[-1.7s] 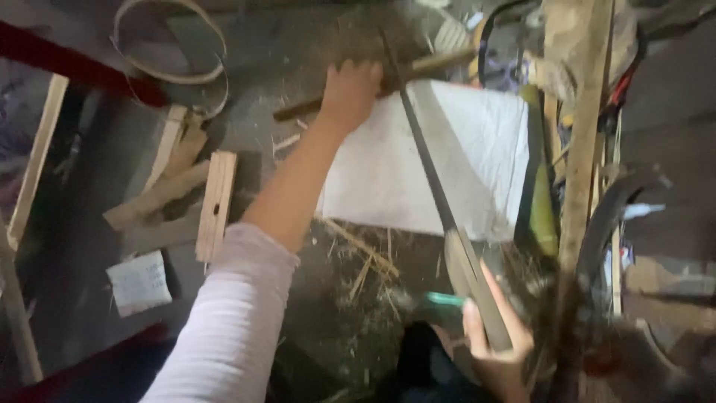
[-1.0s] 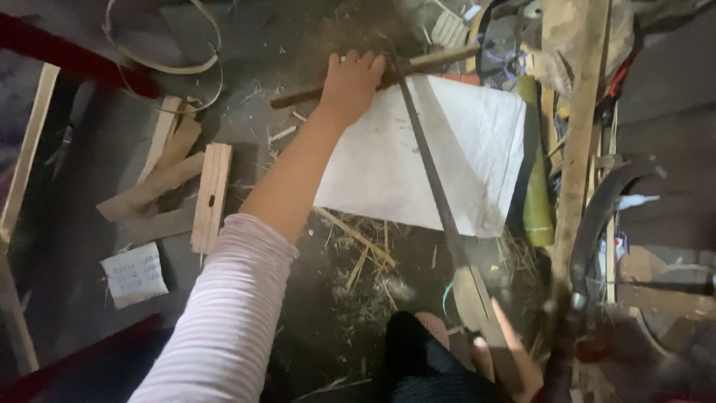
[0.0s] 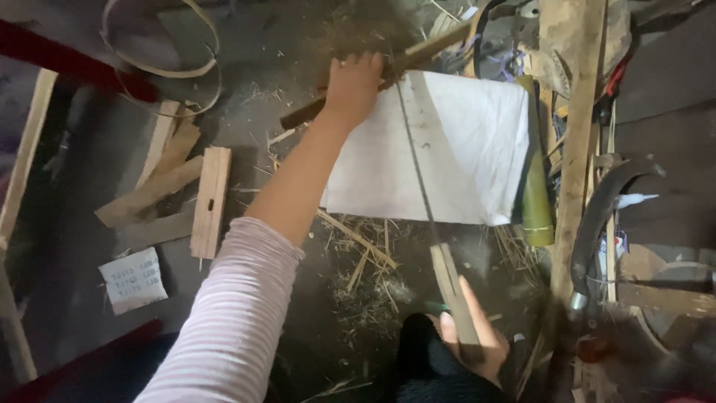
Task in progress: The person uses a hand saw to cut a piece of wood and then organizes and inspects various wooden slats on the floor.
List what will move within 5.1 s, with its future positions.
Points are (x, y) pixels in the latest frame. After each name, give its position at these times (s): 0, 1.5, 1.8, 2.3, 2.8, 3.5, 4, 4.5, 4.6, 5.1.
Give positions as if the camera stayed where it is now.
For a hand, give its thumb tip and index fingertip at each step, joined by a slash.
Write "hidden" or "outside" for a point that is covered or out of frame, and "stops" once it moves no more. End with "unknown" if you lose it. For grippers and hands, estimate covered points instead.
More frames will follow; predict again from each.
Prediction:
hand saw with wooden handle: (426, 207) (434, 168) (428, 171) (431, 167) (431, 172) (430, 159) (433, 178) (439, 193) (453, 221) (447, 198)
dark brown wooden slat: (378, 78) (382, 77) (381, 78) (383, 77) (386, 79) (386, 78) (386, 79) (386, 80) (391, 79) (394, 79)
short wooden offcut: hidden hidden hidden hidden hidden hidden (455, 58) (451, 61) (457, 65) (461, 73)
left hand: (374, 81)/(376, 62) (373, 84)/(385, 57) (371, 84)/(381, 60) (369, 85)/(382, 63) (369, 85)/(384, 71) (371, 84)/(388, 56) (378, 80)/(386, 59) (376, 87)/(389, 58) (380, 86)/(391, 64) (382, 85)/(395, 63)
right hand: (446, 316)/(459, 280) (458, 270)/(471, 243) (447, 273)/(462, 247) (453, 268)/(465, 243) (446, 278)/(463, 251) (448, 259)/(463, 238) (451, 287)/(466, 260) (479, 287)/(467, 268) (467, 338)/(486, 300) (472, 312)/(484, 276)

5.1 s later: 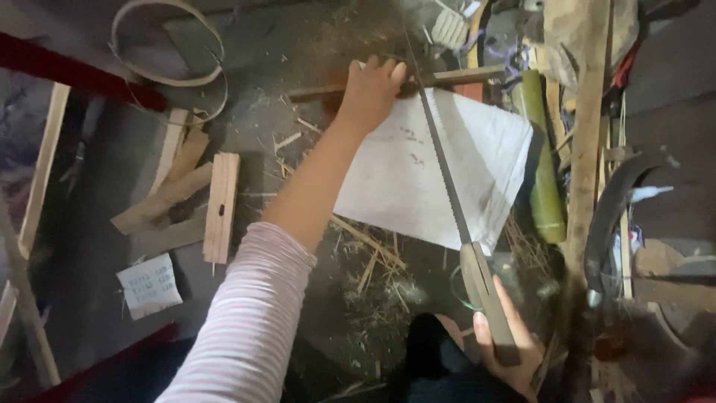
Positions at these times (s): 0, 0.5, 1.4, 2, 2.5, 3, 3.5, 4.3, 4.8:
hand saw with wooden handle: (453, 201) (556, 184) (467, 148) stops
dark brown wooden slat: (397, 84) (389, 61) (372, 157) (359, 177) (372, 226) (337, 234) (235, 182) (203, 168) hidden
short wooden offcut: (464, 76) (452, 33) (451, 124) (439, 166) (436, 214) (440, 235) (521, 241) (529, 315) (708, 311)
pale wooden slat with dark knot: (222, 207) (222, 207) (222, 207) (222, 207) (222, 207) (222, 207) (222, 207) (225, 194) (184, 209)
left hand: (385, 90)/(398, 69) (383, 69)/(378, 65) (369, 199)/(345, 168) (376, 199)/(364, 189) (374, 261)/(367, 245) (359, 259)/(361, 238) (265, 194)/(240, 161) (236, 201)/(201, 171) (196, 207)/(133, 193)
right hand: (481, 315)/(492, 279) (581, 317)/(567, 355) (449, 191)/(462, 141) (440, 173)/(444, 168) (424, 236)/(414, 233) (453, 234)/(459, 232) (518, 260)/(539, 254) (510, 324)/(535, 319) (673, 321)/(697, 329)

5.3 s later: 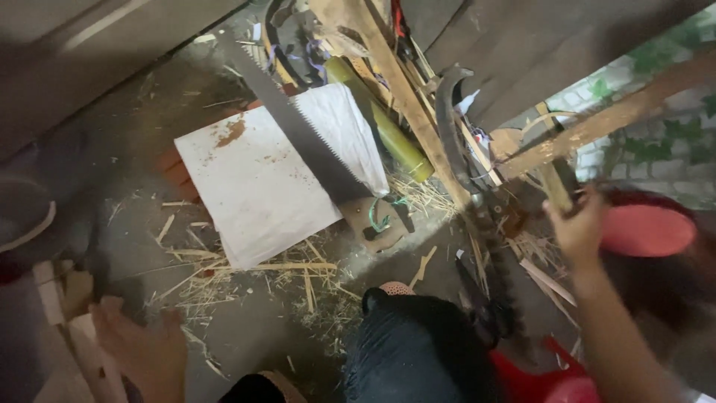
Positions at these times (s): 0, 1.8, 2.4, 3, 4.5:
dark brown wooden slat: hidden (58, 328) (60, 352) (141, 283) (69, 387)
short wooden offcut: (559, 185) (470, 193) (172, 256) (163, 277) hidden
left hand: (170, 314)/(116, 302) (118, 357)/(63, 377) (78, 348)/(80, 332) (184, 288)/(171, 265) (8, 346)/(44, 306)
right hand: (548, 206)/(581, 192) (493, 182)/(484, 186) (196, 290)/(199, 259) (203, 334)/(207, 291) (534, 201)/(527, 197)

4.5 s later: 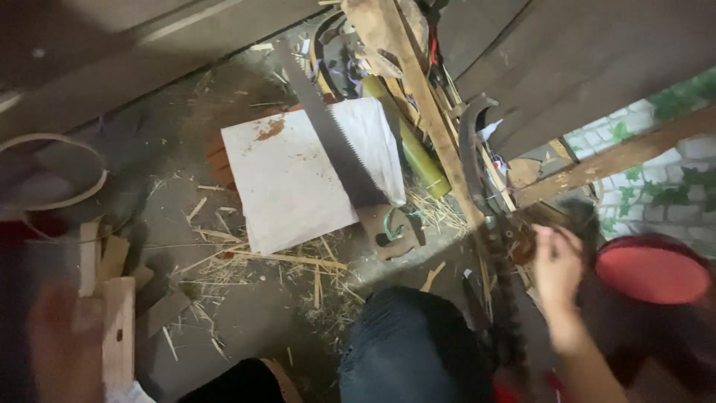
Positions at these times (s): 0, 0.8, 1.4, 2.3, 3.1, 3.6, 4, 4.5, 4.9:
long wooden slat: (440, 134) (440, 134) (440, 134) (460, 121) (449, 153) (397, 72) (178, 106) (177, 130) (172, 132)
left hand: (54, 286)/(87, 258) (137, 345)/(155, 312) (137, 311)/(143, 269) (290, 350)/(297, 296) (295, 347)/(308, 296) (325, 292)/(319, 237) (215, 134)/(197, 100) (168, 142)/(167, 113) (175, 144)/(170, 117)
right hand: (546, 233)/(539, 229) (510, 221)/(514, 224) (473, 210)/(480, 193) (491, 206)/(489, 210) (493, 278)/(523, 269) (417, 198)/(449, 170) (388, 199)/(397, 140) (396, 214)/(395, 194) (362, 234)/(374, 204)

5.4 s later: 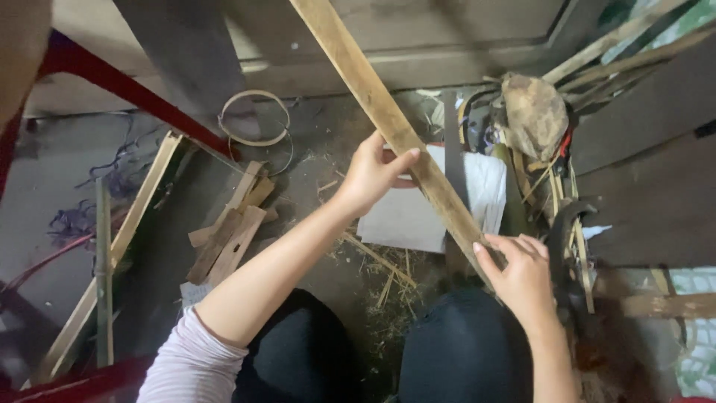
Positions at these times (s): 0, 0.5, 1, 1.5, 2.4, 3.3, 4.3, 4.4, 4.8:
long wooden slat: (392, 123) (395, 112) (449, 134) (383, 171) (378, 188) (384, 245) stops
pale wooden slat with dark knot: (237, 246) (237, 246) (237, 246) (237, 246) (237, 246) (239, 235) (290, 240) (338, 257) (371, 270)
left hand: (420, 149)/(410, 130) (403, 155)/(396, 135) (334, 216)/(336, 199) (303, 250)/(305, 250) (314, 303)/(316, 290) (253, 246)/(240, 247) (286, 252)/(272, 245) (329, 271)/(322, 260) (253, 257)/(258, 247)
right hand: (475, 246)/(486, 238) (483, 236)/(498, 204) (478, 237)/(488, 204) (459, 271)/(476, 243) (439, 245)/(441, 229) (383, 234)/(395, 236) (389, 245)/(390, 219) (375, 263)/(365, 232) (396, 290)/(393, 259)

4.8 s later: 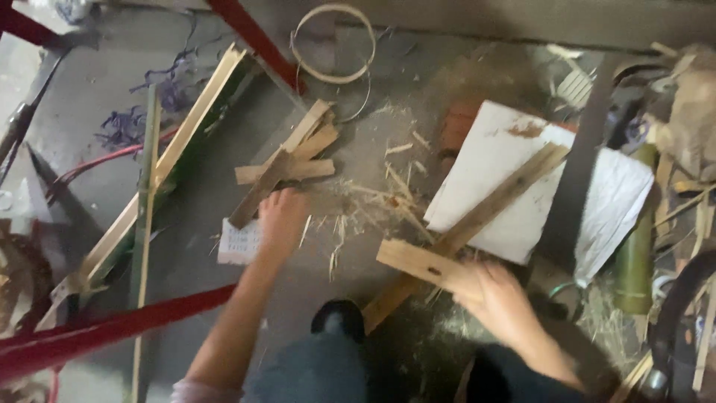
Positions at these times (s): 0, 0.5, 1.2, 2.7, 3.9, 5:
dark brown wooden slat: (260, 188) (265, 182) (272, 186) (282, 162) (334, 206) (312, 201)
pale wooden slat with dark knot: (434, 270) (452, 280) (452, 283) (459, 276) (389, 217) (381, 226)
bunch of short wooden slats: (295, 154) (295, 154) (295, 158) (290, 152) (342, 207) (323, 202)
left hand: (299, 214)/(306, 204) (294, 206)/(289, 183) (279, 207)/(257, 182) (297, 184)/(265, 155) (358, 218)/(330, 186) (354, 214)/(326, 179)
right hand: (456, 299)/(462, 262) (464, 312)/(478, 283) (466, 316)/(480, 283) (472, 312)/(488, 279) (411, 244)/(400, 225) (409, 256)/(396, 232)

